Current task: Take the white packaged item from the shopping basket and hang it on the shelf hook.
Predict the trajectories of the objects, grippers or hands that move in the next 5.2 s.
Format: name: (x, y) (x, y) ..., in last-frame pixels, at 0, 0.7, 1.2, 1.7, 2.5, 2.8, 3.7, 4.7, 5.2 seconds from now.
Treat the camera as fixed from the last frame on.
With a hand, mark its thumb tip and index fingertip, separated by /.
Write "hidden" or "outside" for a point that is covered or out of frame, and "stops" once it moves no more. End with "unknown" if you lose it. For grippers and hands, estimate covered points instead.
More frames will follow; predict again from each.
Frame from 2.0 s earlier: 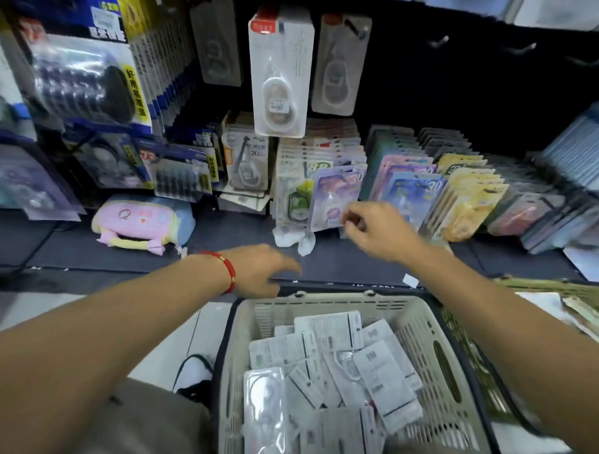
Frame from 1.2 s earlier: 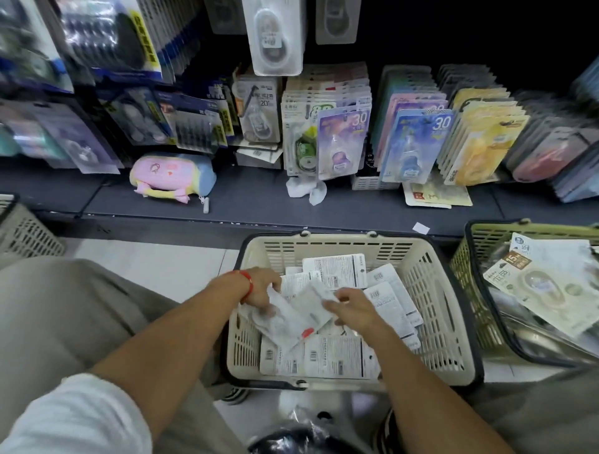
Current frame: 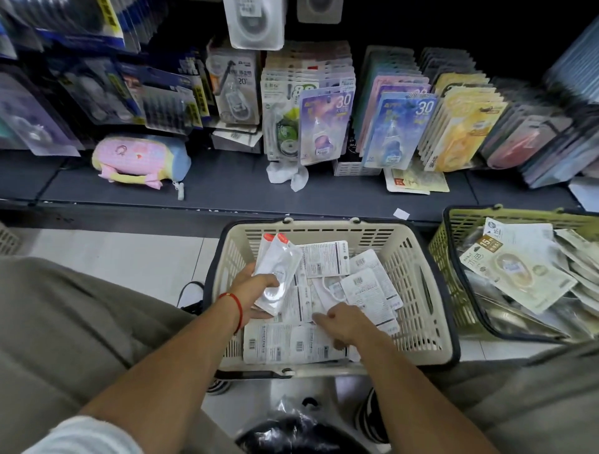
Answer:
white correction tape pack: (269, 268) (262, 261) (242, 248) (252, 243) (268, 123) (272, 9) outside outside outside
white correction tape pack: (279, 273) (269, 261) (252, 250) (263, 244) (286, 102) outside outside outside outside
white correction tape pack: (318, 344) (281, 264) (263, 256) (268, 246) (296, 130) (303, 29) outside outside outside
white correction tape pack: hidden hidden hidden (276, 249) (306, 142) (312, 49) outside (272, 7) outside
white correction tape pack: hidden hidden hidden (299, 280) (333, 117) (344, 4) outside outside hidden
left hand: (277, 286)/(275, 268) (285, 270)/(276, 258) (268, 264)/(255, 243) (276, 272)/(259, 243) (312, 145)/(301, 121) (319, 45)/(299, 10) outside (276, 3)/outside outside
right hand: (314, 316)/(329, 331) (312, 258)/(322, 243) (304, 298)/(306, 292) (310, 268)/(302, 250) (358, 69)/(370, 80) (334, 49)/(342, 33) outside (282, 22)/(284, 19) outside

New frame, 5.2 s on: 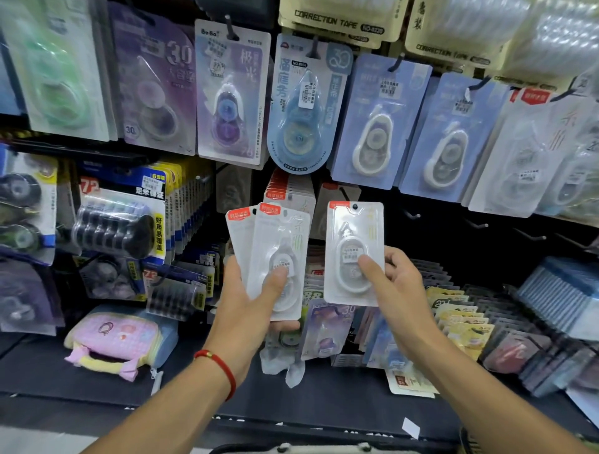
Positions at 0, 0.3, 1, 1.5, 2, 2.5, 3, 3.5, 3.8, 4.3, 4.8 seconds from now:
white correction tape pack: (245, 248) (239, 247) (258, 254) (278, 266) (297, 268) (349, 254) (343, 235) (335, 211) (332, 217) (360, 288) (360, 288)
white correction tape pack: (278, 261) (269, 258) (270, 266) (347, 256) (323, 229) (323, 229) hidden hidden hidden hidden hidden
white correction tape pack: (355, 253) (351, 251) (334, 220) hidden hidden hidden hidden hidden hidden hidden hidden
left hand: (284, 266)/(266, 249) (280, 264)/(261, 246) (292, 266)/(275, 252) (291, 284)/(281, 262) (295, 291)/(286, 271) (315, 310)/(313, 269) (288, 300)/(300, 256) (282, 309)/(295, 253) (278, 313)/(296, 264) outside outside
right hand: (362, 255)/(364, 248) (362, 251)/(364, 247) (323, 259)/(312, 267) (368, 259)/(370, 254) (355, 262)/(368, 252) (362, 257)/(360, 253) (361, 259)/(375, 239) (327, 257)/(326, 226) (336, 261)/(329, 233) outside outside

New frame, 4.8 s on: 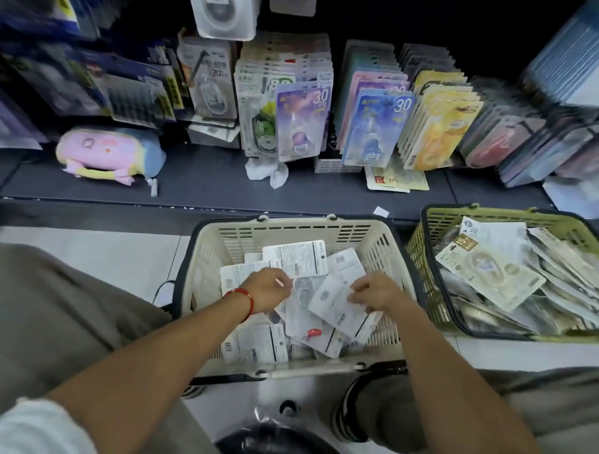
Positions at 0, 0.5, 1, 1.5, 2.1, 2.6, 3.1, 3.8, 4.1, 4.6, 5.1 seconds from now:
white correction tape pack: hidden (280, 283) (271, 267) (277, 275) (229, 259) (260, 261) (223, 262) (230, 179) (205, 35) outside outside
white correction tape pack: (344, 307) (346, 275) (343, 267) (290, 286) (242, 266) (273, 268) (236, 267) (241, 177) (205, 12) outside outside
white correction tape pack: (296, 259) (296, 259) (296, 259) (295, 262) (294, 265) (293, 279) (256, 271) (269, 188) (245, 57) outside outside
white correction tape pack: (307, 309) (307, 309) (307, 309) (307, 309) (307, 309) (307, 309) (295, 311) (296, 167) (275, 0) outside outside
left hand: (286, 291)/(292, 292) (283, 290)/(278, 276) (272, 274)/(269, 254) (292, 290)/(282, 267) (249, 264)/(232, 249) (281, 268)/(271, 255) (257, 268)/(238, 257) (279, 192)/(247, 173) (267, 59)/(233, 39) outside outside
right hand: (349, 300)/(348, 293) (357, 304)/(346, 271) (344, 266)/(340, 261) (319, 249)/(318, 261) (310, 265)/(304, 248) (298, 243)/(301, 251) (319, 316)/(303, 279) (293, 186)/(299, 182) (279, 56)/(280, 52) outside outside

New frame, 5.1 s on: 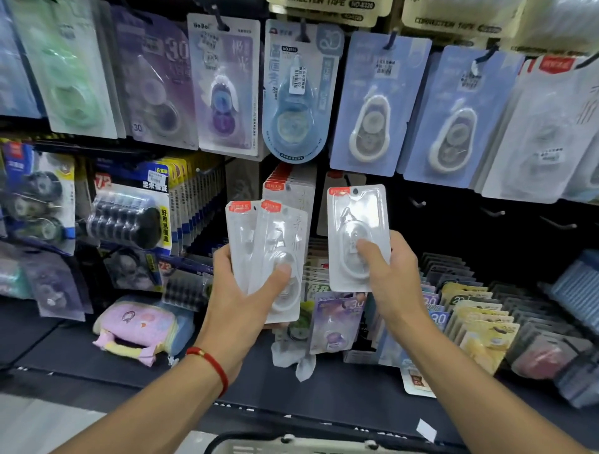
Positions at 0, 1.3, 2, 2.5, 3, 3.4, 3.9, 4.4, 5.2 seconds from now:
white correction tape pack: (241, 245) (264, 264) (267, 266) (263, 261) (278, 265) (284, 268) (325, 255) (353, 241) (341, 213)
white correction tape pack: (249, 251) (277, 266) (280, 267) (306, 268) (357, 242) (361, 221) (361, 221) hidden hidden
white correction tape pack: (278, 261) (342, 242) (349, 216) (349, 216) hidden hidden hidden hidden hidden
white correction tape pack: (358, 238) (352, 182) hidden hidden hidden hidden hidden hidden hidden
left hand: (288, 264)/(254, 240) (281, 262)/(264, 250) (282, 264)/(264, 251) (298, 268)/(279, 254) (284, 270)/(268, 254) (285, 281)/(281, 259) (310, 293)/(305, 263) (327, 306)/(319, 262) (294, 294)/(298, 242)
right hand: (363, 240)/(362, 234) (348, 249)/(355, 242) (365, 236)/(375, 226) (318, 283)/(328, 274) (361, 253)/(368, 254) (360, 262)/(367, 255) (333, 277)/(326, 260) (361, 252)/(351, 238) (340, 267)/(335, 231)

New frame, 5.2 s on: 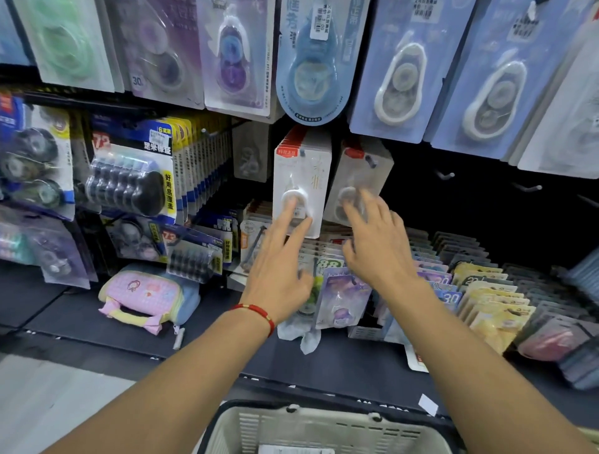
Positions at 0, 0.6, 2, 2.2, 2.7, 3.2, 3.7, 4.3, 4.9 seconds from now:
white correction tape pack: (357, 184) (366, 260) stops
white correction tape pack: hidden hidden outside outside outside outside outside outside (267, 379)
white correction tape pack: hidden hidden outside outside outside outside outside outside (282, 386)
white correction tape pack: hidden hidden hidden hidden outside outside outside outside (295, 398)
white correction tape pack: hidden hidden hidden hidden hidden hidden hidden outside (312, 417)
white correction tape pack: hidden hidden hidden hidden hidden hidden hidden outside (421, 409)
left hand: (305, 268)/(311, 213) (251, 389)/(273, 362) outside/(248, 453) outside outside outside outside outside/(233, 450) (320, 434)/(284, 366)
right hand: (353, 242)/(349, 205) (359, 314)/(353, 312) outside outside outside (373, 434)/outside outside outside (405, 350)/(417, 368)

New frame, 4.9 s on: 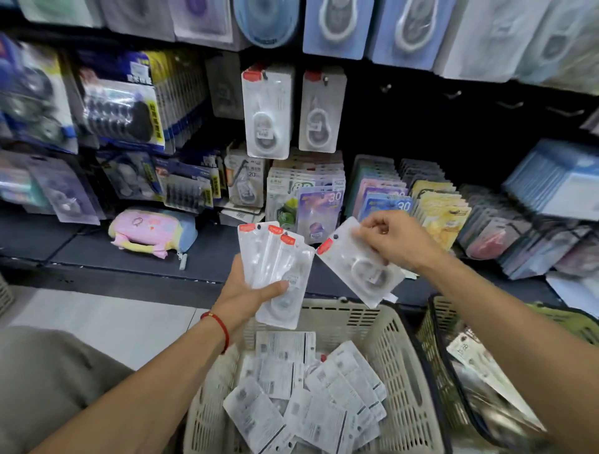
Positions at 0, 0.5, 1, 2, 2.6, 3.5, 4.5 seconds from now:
white correction tape pack: (251, 257) (275, 165) (268, 140) (230, 123) (222, 115) (250, 137) (319, 123)
white correction tape pack: (263, 262) (290, 174) (281, 146) (244, 128) (237, 120) (323, 126) (312, 64)
white correction tape pack: (273, 270) (297, 185) (294, 153) (259, 137) (262, 137) (314, 64) hidden
white correction tape pack: (286, 281) (307, 188) (306, 152) (274, 137) (322, 125) hidden hidden
white correction tape pack: (360, 262) (329, 194) (327, 139) (319, 106) hidden hidden hidden
left hand: (290, 285)/(265, 253) (313, 196)/(294, 157) (315, 180)/(294, 133) (288, 160)/(251, 118) (270, 147)/(241, 116) (272, 156)/(251, 132) (297, 180)/(289, 136)
right hand: (353, 229)/(361, 240) (357, 160)/(357, 185) (332, 145)/(337, 149) (290, 154)/(292, 157) (329, 141)/(334, 141) (332, 138)/(333, 134) (324, 139)/(323, 138)

